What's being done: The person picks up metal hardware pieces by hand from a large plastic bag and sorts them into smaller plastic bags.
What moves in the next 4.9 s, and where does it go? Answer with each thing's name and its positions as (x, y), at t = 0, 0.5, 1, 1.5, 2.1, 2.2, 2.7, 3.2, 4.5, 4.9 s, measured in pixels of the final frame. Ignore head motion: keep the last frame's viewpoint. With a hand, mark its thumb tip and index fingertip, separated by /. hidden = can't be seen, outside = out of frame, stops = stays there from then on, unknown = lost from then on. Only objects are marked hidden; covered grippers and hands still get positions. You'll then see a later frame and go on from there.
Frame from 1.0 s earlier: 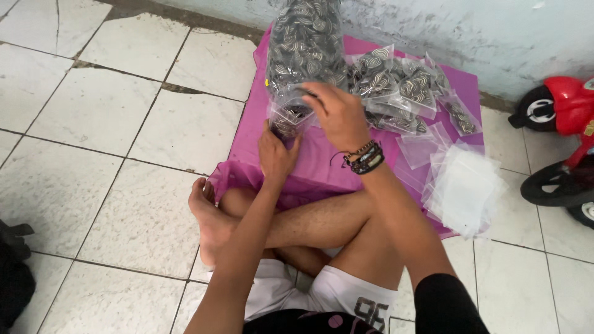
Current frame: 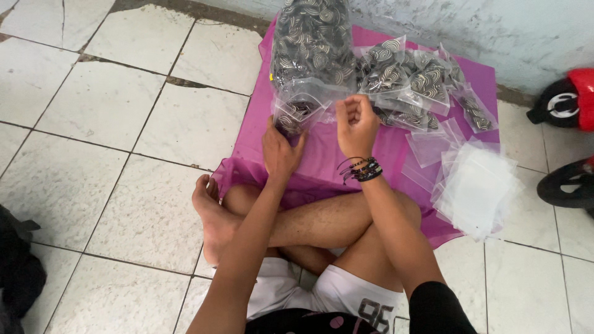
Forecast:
round dark spiral-patterned piece: hidden hidden hidden hidden hidden hidden hidden hidden (342, 96) (302, 100)
right hand: (340, 102)/(346, 102) (310, 137)/(320, 138) (286, 201)/(279, 193) (280, 189)/(286, 197) (309, 161)/(309, 156) (320, 116)/(313, 112) (339, 109)/(341, 112) (316, 111)/(316, 111) (354, 97)/(352, 87) (309, 91)/(301, 92)

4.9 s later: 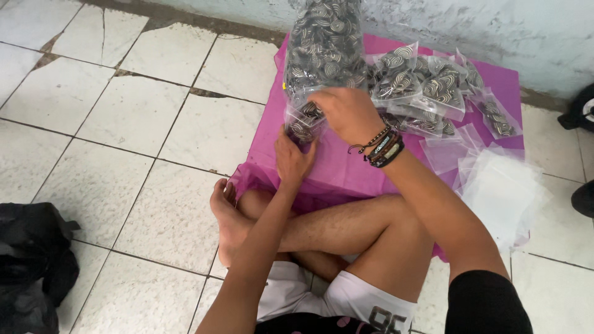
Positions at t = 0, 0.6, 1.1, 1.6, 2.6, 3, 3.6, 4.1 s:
left hand: (315, 138)/(282, 127) (304, 139)/(275, 132) (309, 137)/(278, 129) (309, 136)/(279, 128) (310, 134)/(279, 126) stops
right hand: (317, 99)/(310, 100) (325, 138)/(329, 138) (320, 118)/(320, 121) (321, 119)/(324, 124) (325, 118)/(325, 125) (329, 118)/(327, 125) (323, 114)/(325, 120) (322, 115)/(326, 119)

